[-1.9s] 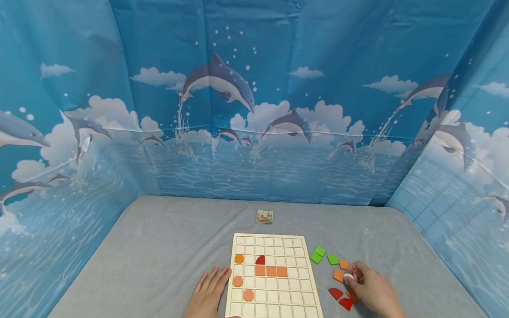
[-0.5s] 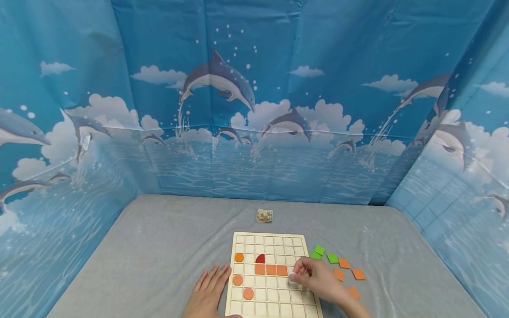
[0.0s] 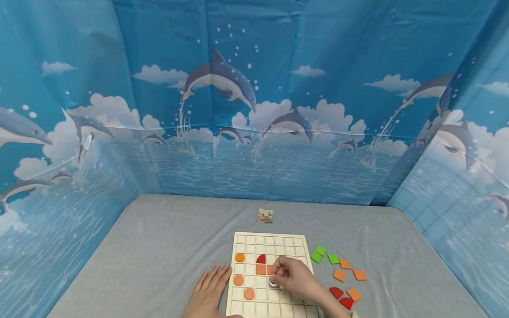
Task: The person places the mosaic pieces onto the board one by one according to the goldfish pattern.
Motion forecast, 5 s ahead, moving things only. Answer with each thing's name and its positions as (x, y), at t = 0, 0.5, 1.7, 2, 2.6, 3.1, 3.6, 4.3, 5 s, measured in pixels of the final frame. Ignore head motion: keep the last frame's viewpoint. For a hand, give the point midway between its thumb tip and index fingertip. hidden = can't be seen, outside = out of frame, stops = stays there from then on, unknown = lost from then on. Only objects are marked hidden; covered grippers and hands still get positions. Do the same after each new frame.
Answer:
round white mosaic piece with black dot: (274, 282) (263, 284) stops
right hand: (279, 277) (269, 280) (269, 281) (270, 282) (272, 286) (284, 285) (314, 276) (341, 273) (342, 276)

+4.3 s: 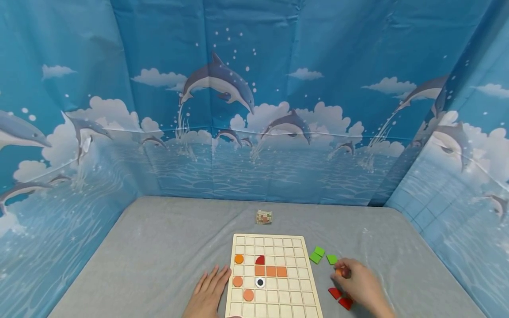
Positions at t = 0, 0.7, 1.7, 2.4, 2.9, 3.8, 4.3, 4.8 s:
orange square mosaic piece: (339, 275) (341, 276) (340, 276) (337, 276) (329, 276) (300, 282) (282, 283) (273, 283)
right hand: (340, 273) (341, 277) (346, 279) (344, 278) (336, 278) (308, 282) (291, 282) (283, 282)

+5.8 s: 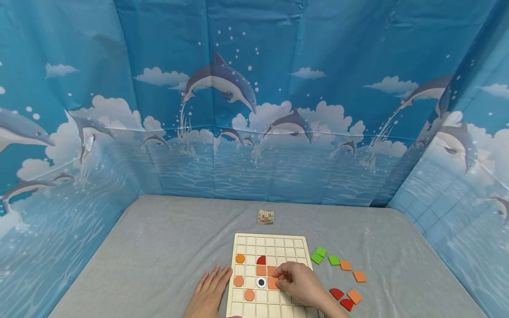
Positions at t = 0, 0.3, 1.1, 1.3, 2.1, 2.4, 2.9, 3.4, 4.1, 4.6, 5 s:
orange square mosaic piece: (355, 296) (355, 296) (355, 296) (355, 296) (354, 294) (354, 293) (354, 292) (355, 292) (355, 290) (346, 286) (329, 287)
right hand: (282, 282) (281, 283) (304, 280) (319, 278) (352, 288) (355, 293) (354, 292) (358, 295) (358, 291) (351, 286) (338, 287)

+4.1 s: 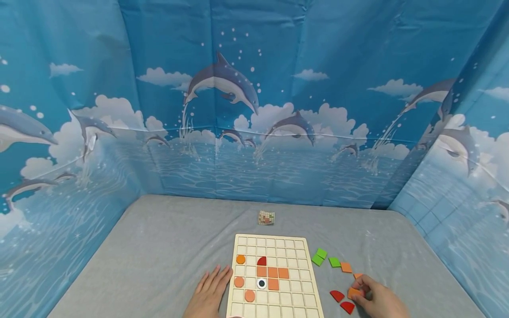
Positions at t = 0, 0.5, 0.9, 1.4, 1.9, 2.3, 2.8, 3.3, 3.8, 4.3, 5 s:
orange square mosaic piece: (355, 293) (346, 289) (330, 289) (311, 286) (297, 286) (288, 287) stops
right hand: (358, 294) (352, 289) (339, 290) (320, 286) (305, 285) (297, 285) (293, 284) (293, 283) (293, 283) (294, 284) (306, 287)

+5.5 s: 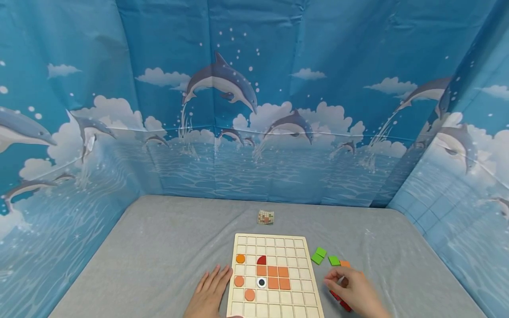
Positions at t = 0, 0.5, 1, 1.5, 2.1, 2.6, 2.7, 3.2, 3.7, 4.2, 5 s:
red quarter-circle mosaic piece: hidden (337, 293) (336, 293) (335, 293) (327, 290) (315, 283) (310, 283) (285, 283) (269, 287) (262, 295) (262, 295)
right hand: (331, 282) (341, 295) (342, 296) (340, 296) (336, 294) (320, 286) (313, 286) (285, 285) (274, 289) (267, 292) (268, 293)

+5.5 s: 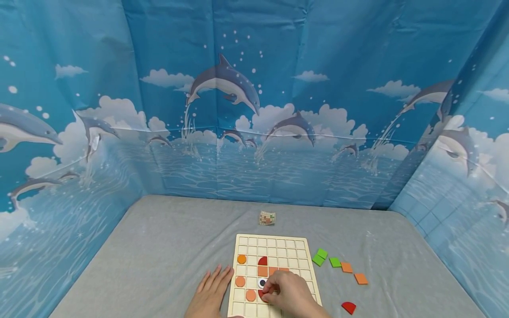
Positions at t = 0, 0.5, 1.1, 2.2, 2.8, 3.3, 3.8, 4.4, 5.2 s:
right hand: (270, 298) (271, 298) (282, 294) (354, 268) (354, 269) (355, 271) (354, 272) (355, 275) (348, 279)

